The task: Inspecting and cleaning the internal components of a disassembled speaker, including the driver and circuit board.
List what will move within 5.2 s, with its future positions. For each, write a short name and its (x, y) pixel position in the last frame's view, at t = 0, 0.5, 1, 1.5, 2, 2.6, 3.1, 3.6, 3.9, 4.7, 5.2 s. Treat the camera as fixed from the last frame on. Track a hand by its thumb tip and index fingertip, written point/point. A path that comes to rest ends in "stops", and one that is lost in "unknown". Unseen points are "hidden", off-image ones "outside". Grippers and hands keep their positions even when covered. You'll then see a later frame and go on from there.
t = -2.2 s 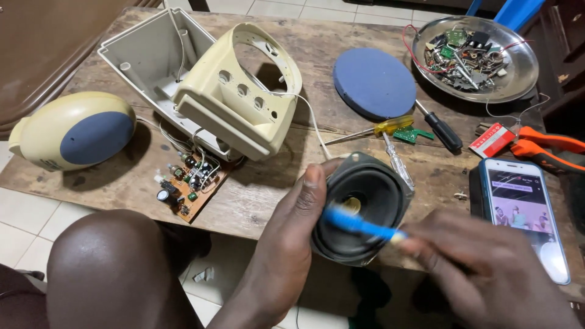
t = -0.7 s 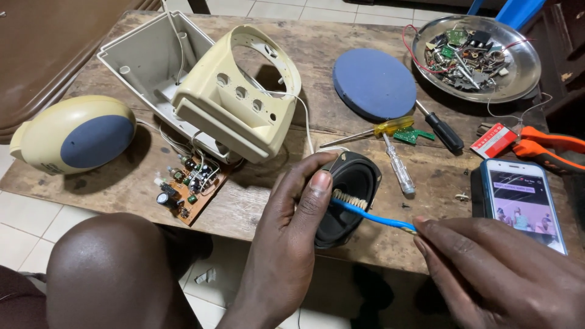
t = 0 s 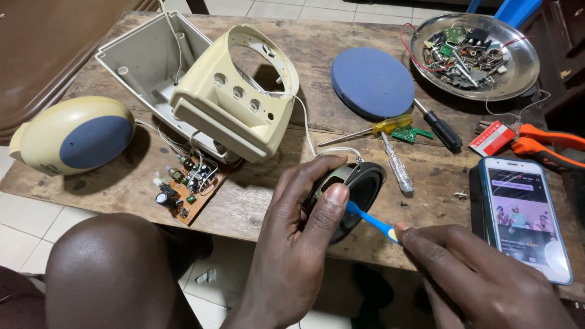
black speaker driver with metal frame: (352, 196) (356, 189) (330, 186) (328, 184) (331, 188) (326, 181) (333, 185) (337, 187) (336, 191) (340, 196) (348, 203)
blue and yellow toothbrush: (395, 235) (403, 253) (417, 230) (398, 240) (426, 216) (434, 215) (436, 216) (431, 240) (427, 258) (375, 251) (410, 240)
left hand: (339, 188)/(348, 159) (349, 199)/(348, 157) (285, 160)/(313, 140) (280, 159)/(307, 140) (273, 157)/(316, 143) (266, 155)/(313, 145) (289, 167)/(301, 138) (286, 165)/(307, 142) (291, 168)/(317, 150) (316, 181)/(314, 151) (333, 191)/(322, 157)
right hand: (422, 261)/(395, 238) (413, 266)/(381, 247) (418, 243)/(409, 213) (407, 257)/(393, 227) (429, 239)/(441, 205) (465, 239)/(475, 218) (475, 242)/(494, 241) unknown

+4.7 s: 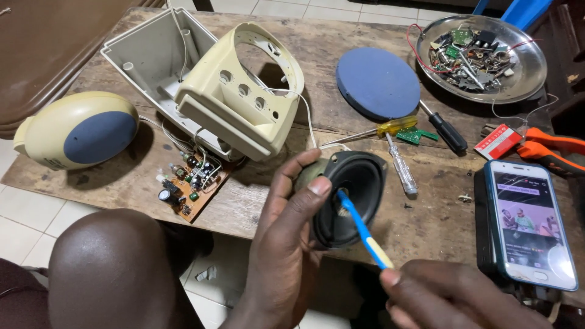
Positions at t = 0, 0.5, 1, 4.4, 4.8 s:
black speaker driver with metal frame: (346, 198) (353, 205) (335, 197) (323, 202) (321, 196)
blue and yellow toothbrush: (379, 254) (414, 244) (397, 239) hidden (401, 228)
left hand: (322, 182)/(319, 152) (339, 193)/(327, 158) (317, 176)/(314, 149) (282, 158)/(310, 159) (267, 155)/(305, 158)
right hand: (401, 314)/(379, 268) (451, 266)/(433, 258) (480, 233)/(461, 201) unknown

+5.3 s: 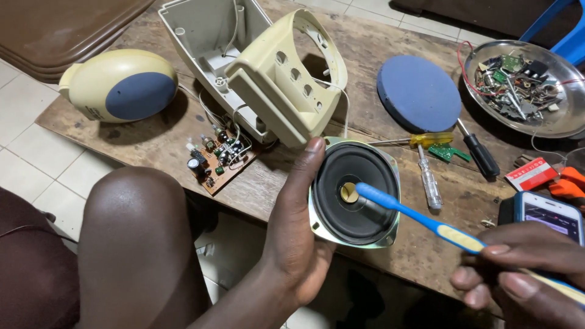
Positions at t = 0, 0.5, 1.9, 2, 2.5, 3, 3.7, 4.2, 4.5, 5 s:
black speaker driver with metal frame: (354, 193) (352, 191) (367, 194) (367, 195) (377, 199) (348, 179) (344, 178) (349, 185) (349, 186) (343, 184)
blue and yellow toothbrush: (461, 239) (472, 249) (502, 199) (501, 201) (487, 205) (458, 206) (427, 249) (461, 220) (456, 227) (452, 227)
left hand: (316, 144)/(344, 151) (321, 146)/(342, 151) (378, 215)/(367, 185) (377, 217)/(368, 180) (385, 211)/(383, 179) (344, 140)/(339, 126) (303, 121)/(347, 126) (305, 128)/(350, 139) (306, 130)/(346, 141) (301, 129)/(340, 141)
right hand: (518, 282)/(486, 252) (537, 288)/(501, 257) (523, 216)/(509, 199) (518, 217)/(505, 201) (501, 222)/(486, 205) (485, 241)/(474, 214) (462, 273)/(449, 253) (499, 256)/(489, 234) (488, 258)/(478, 239) (496, 262)/(479, 240)

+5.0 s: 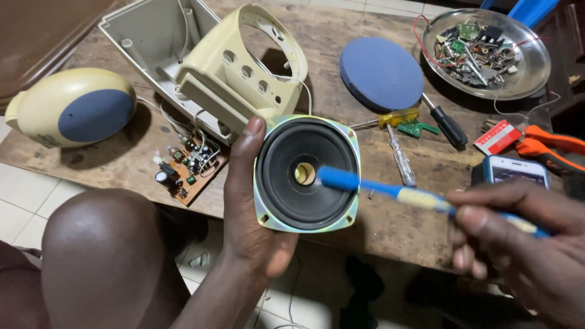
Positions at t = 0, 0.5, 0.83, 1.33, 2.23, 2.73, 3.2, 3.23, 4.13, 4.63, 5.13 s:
black speaker driver with metal frame: (306, 174) (306, 174) (304, 175) (302, 172) (306, 179) (319, 187) (329, 193) (329, 193) (339, 198) (322, 191) (300, 175)
blue and yellow toothbrush: (426, 200) (442, 191) (449, 169) (467, 184) (434, 185) (374, 204) (372, 203) (372, 203) (378, 197) (379, 199) (402, 194)
left hand: (254, 124)/(298, 131) (252, 125)/(291, 129) (253, 126)/(292, 132) (245, 122)/(290, 128) (262, 134)/(285, 140) (279, 145)/(309, 147) (295, 152)/(324, 155) (296, 152)/(323, 157) (307, 159)/(331, 166) (282, 158)/(314, 158) (251, 136)/(288, 136)
right hand: (470, 228)/(453, 209) (487, 218)/(470, 198) (494, 200)/(479, 177) (512, 203)/(494, 181) (425, 230)/(400, 231) (370, 230)/(361, 238) (363, 232)/(363, 239) (363, 232)/(364, 240) (359, 235)/(369, 234) (394, 220)/(372, 215) (415, 215)/(399, 210)

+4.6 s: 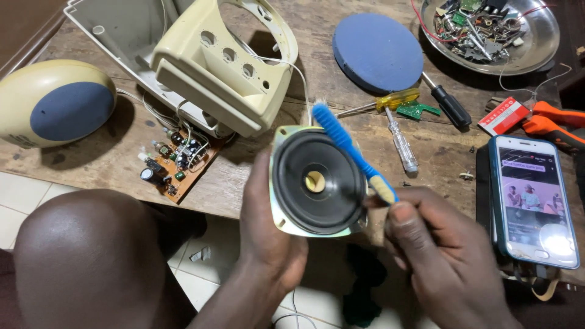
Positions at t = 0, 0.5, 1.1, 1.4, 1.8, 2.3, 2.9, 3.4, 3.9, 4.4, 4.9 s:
black speaker driver with metal frame: (318, 181) (293, 165) (330, 197) (347, 211) (341, 203) (346, 201) (353, 201) (349, 157) (310, 130) (315, 132) (337, 145)
blue and yellow toothbrush: (379, 186) (404, 180) (390, 222) (401, 211) (383, 239) (399, 187) (396, 180) (427, 176) (441, 200) (426, 207) (404, 199)
left hand: (272, 147)/(308, 146) (236, 124)/(278, 122) (294, 135)/(326, 153) (321, 146)/(332, 170) (309, 144)/(339, 147) (317, 145)/(324, 171) (335, 148)/(354, 164) (340, 155)/(335, 128) (314, 145)/(282, 120) (317, 151)/(279, 124) (337, 166)/(312, 133)
right hand: (397, 210)/(372, 204) (419, 202)/(401, 197) (404, 227)/(417, 251) (408, 221)/(415, 248) (398, 242)/(395, 258) (405, 205)/(405, 238) (409, 189)/(408, 231) (447, 192)/(411, 190) (473, 220)/(449, 185) (447, 227)/(429, 192) (436, 233)/(410, 190)

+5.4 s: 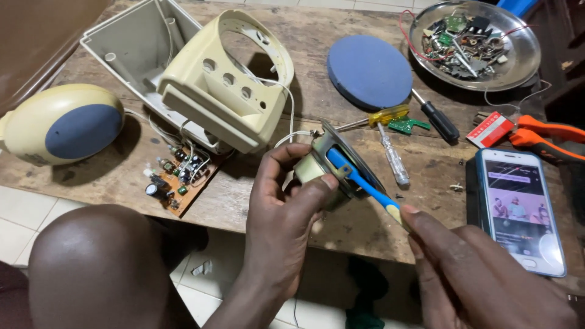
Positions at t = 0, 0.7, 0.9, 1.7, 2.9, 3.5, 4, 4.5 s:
black speaker driver with metal frame: (336, 166) (309, 153) (315, 155) (321, 166) (294, 161) (302, 169) (305, 170) (293, 157)
blue and yellow toothbrush: (395, 212) (438, 234) (424, 233) (389, 244) (365, 243) (370, 226) (373, 225) (391, 234)
left hand: (333, 182)/(309, 155) (272, 150)/(297, 139) (277, 151)/(307, 147) (278, 160)/(303, 150) (247, 159)/(264, 142) (259, 154)/(290, 157) (263, 155)/(291, 155) (245, 146)/(275, 147)
right hand: (428, 236)/(407, 210) (458, 259)/(443, 225) (447, 253)/(432, 223) (408, 255)/(392, 246) (379, 262)/(361, 246) (385, 242)/(380, 229) (386, 242)/(383, 232) (406, 244)/(401, 235)

